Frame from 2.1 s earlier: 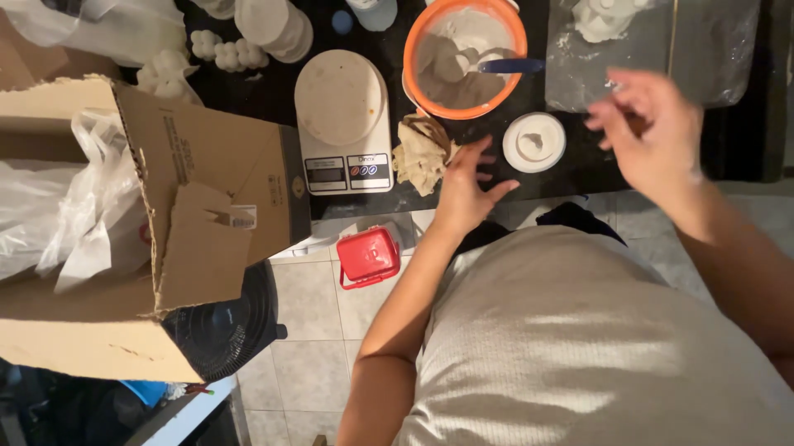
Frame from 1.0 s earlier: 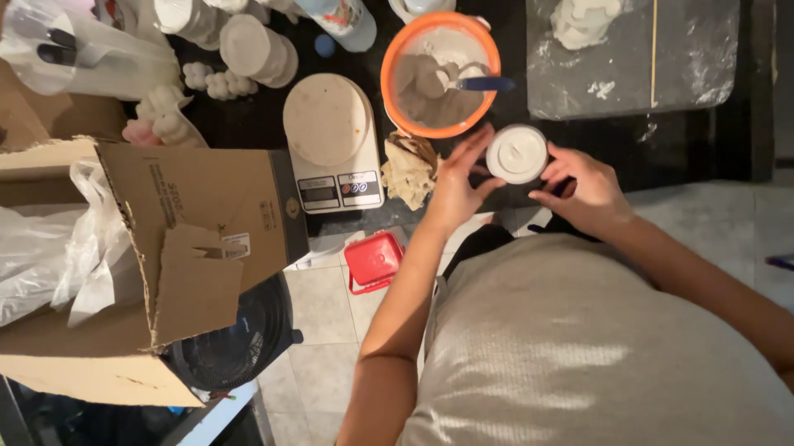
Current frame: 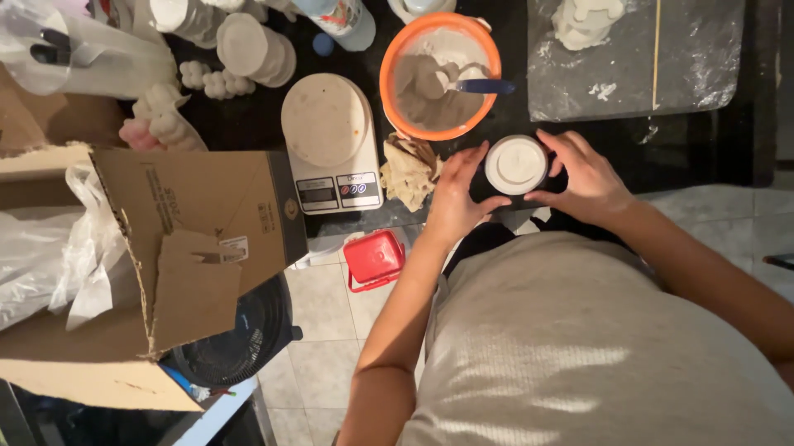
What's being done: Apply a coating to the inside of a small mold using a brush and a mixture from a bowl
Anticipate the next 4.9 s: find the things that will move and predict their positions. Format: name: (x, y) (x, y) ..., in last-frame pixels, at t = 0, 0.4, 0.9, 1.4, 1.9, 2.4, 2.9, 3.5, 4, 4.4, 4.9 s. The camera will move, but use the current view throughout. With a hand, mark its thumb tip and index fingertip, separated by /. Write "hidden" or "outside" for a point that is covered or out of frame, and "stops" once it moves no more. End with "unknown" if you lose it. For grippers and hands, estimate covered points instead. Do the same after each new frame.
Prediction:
small round white mold: (516, 165) (514, 162) (498, 175) stops
orange plastic bucket: (440, 76) (440, 76) (438, 82) (462, 114) (467, 112) (472, 112) (477, 110) (466, 110) stops
blue-handled spoon: (466, 85) (466, 85) (462, 89) (469, 107) (485, 119) (501, 129) (524, 128) (508, 144) (494, 148) (473, 170) (468, 168)
left hand: (506, 204)/(485, 142) (496, 187)/(490, 138) (431, 134)/(435, 146) (451, 169)/(448, 161) (457, 169)/(452, 160) (467, 172)/(463, 165) (483, 167)/(471, 161) (463, 169)/(455, 162) (451, 170)/(447, 162) (452, 167)/(451, 161) (457, 167)/(454, 161)
right hand: (531, 196)/(543, 131) (524, 194)/(541, 131) (477, 109)/(494, 81) (477, 131)/(465, 114) (490, 144)/(474, 133) (511, 156)/(498, 143) (531, 158)/(527, 138) (521, 164)/(511, 149) (508, 162)/(501, 148) (493, 185)/(481, 173) (479, 182)/(469, 169)

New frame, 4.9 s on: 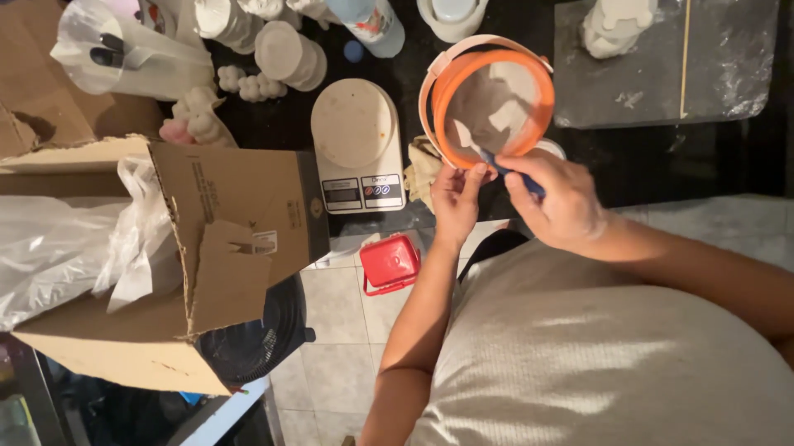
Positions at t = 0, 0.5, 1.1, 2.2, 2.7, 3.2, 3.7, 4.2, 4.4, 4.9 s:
small round white mold: (543, 151) (543, 151) (543, 151) (532, 163) (535, 172) (537, 173) (533, 165) (557, 184) (595, 204) (676, 241)
orange plastic bucket: (493, 109) (488, 98) (473, 91) stops
blue-handled spoon: (495, 162) (547, 128) (514, 93) stops
left hand: (482, 165)/(479, 159) (473, 158)/(472, 163) (521, 213)/(489, 164) (527, 192)/(502, 144) (532, 204)/(506, 156) (536, 203)/(505, 159) (512, 190)/(499, 153) (534, 220)/(517, 165) (548, 244)/(541, 162) (548, 258)/(572, 137)
right hand: (506, 176)/(497, 162) (564, 141)/(560, 128) (578, 190)/(576, 137) (542, 184)/(548, 129) (559, 195)/(566, 169) (574, 188)/(563, 174) (557, 196)/(563, 155) (569, 225)/(586, 157) (608, 253)/(645, 132) (632, 326)/outside

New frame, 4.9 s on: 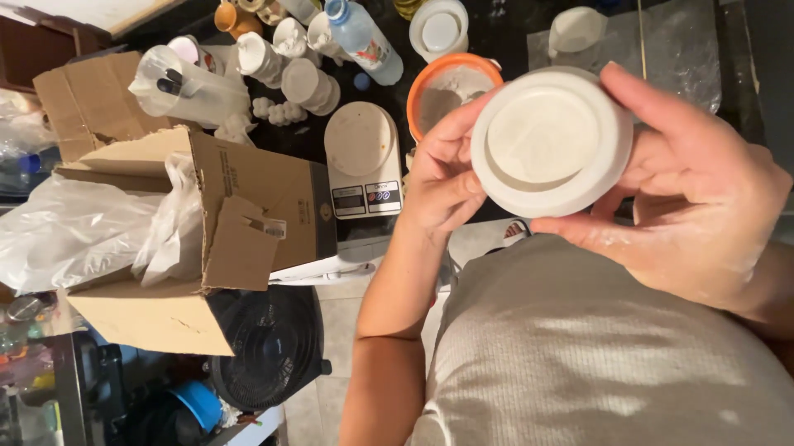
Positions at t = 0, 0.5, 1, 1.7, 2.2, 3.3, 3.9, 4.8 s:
small round white mold: (551, 141) (557, 145) (533, 164) (532, 168) (530, 169) (533, 176) (570, 153) (554, 176)
left hand: (480, 185)/(495, 93) (511, 186)/(501, 121) (486, 177)/(489, 167) (503, 177)/(506, 172) (503, 182)/(500, 169) (505, 192)/(505, 190) (529, 177)/(525, 156) (519, 193)/(519, 172)
right hand: (538, 223)/(618, 70) (570, 215)/(592, 89) (570, 179)/(561, 149) (558, 175)/(557, 159) (554, 171)/(552, 173) (560, 165)/(530, 155) (623, 153)/(583, 147) (591, 182)/(564, 170)

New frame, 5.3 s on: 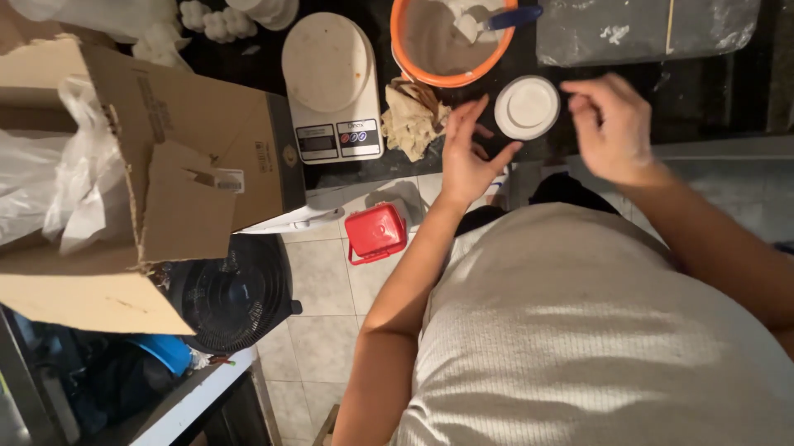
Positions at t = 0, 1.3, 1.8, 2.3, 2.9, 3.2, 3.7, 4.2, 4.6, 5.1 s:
small round white mold: (527, 108) (525, 108) (526, 108) (526, 109) (526, 108) (527, 107) (525, 109) (518, 104) (501, 113) (501, 113)
orange plastic bucket: (453, 27) (453, 27) (453, 27) (453, 27) (453, 27) (453, 27) (453, 27) (453, 27) (449, 22) (477, 57)
blue-handled spoon: (496, 21) (496, 21) (496, 21) (496, 21) (496, 21) (496, 21) (496, 21) (496, 21) (482, 7) (482, 90)
left hand: (517, 144)/(487, 99) (528, 141)/(492, 94) (527, 142)/(493, 94) (524, 144)/(493, 97) (524, 143)/(497, 98) (528, 143)/(497, 93) (524, 143)/(494, 94) (510, 139)/(481, 94) (441, 86)/(444, 103) (461, 122)/(461, 120)

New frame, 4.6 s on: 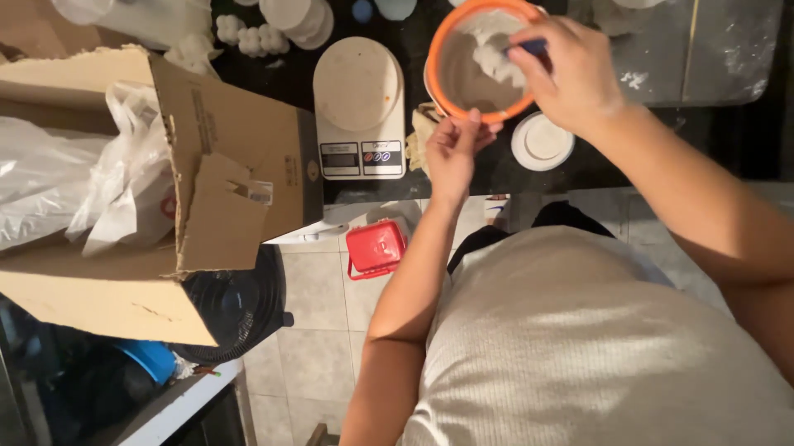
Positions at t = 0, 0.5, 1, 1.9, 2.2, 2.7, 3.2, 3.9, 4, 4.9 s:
orange plastic bucket: (486, 59) (508, 93) (493, 74) (486, 74) (489, 72) (487, 64) (488, 53) stops
blue-handled spoon: (520, 48) (514, 123) (641, 142) (582, 185) (590, 185) (645, 102) (514, 66) stops
left hand: (475, 118)/(476, 133) (490, 152)/(489, 150) (478, 128)/(479, 138) (472, 115)/(474, 128) (473, 114)/(473, 128) (472, 108)/(473, 120) (531, 188)/(501, 134) (540, 168)/(520, 119) stops
right hand: (513, 55)/(517, 46) (531, 126)/(529, 115) (697, 153)/(677, 144) (607, 212)/(605, 198) (609, 210)/(605, 196) (684, 125)/(690, 102) (579, 166)/(591, 119) (558, 167)/(575, 113) stops

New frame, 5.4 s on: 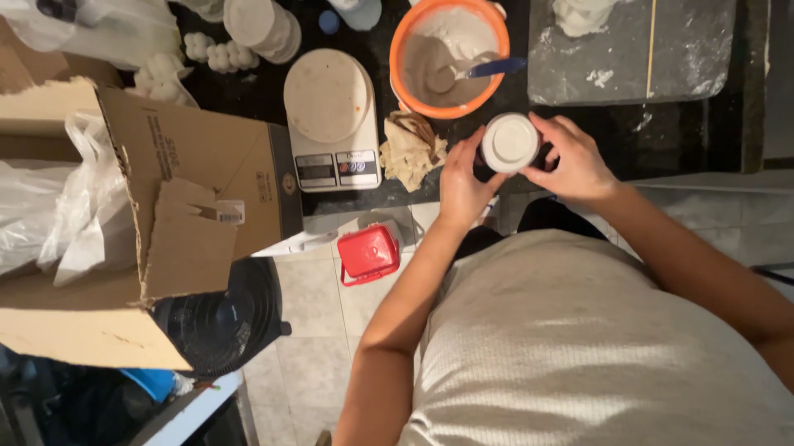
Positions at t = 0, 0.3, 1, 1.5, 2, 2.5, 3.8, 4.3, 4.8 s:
small round white mold: (510, 142) (511, 144) (504, 144) (502, 145) (500, 146) (498, 148) stops
right hand: (526, 169)/(535, 114) (526, 170)/(535, 116) (515, 169)/(521, 111) (519, 173)/(521, 115) (514, 173)/(501, 117) (516, 174)/(505, 117) (520, 120)/(492, 104) stops

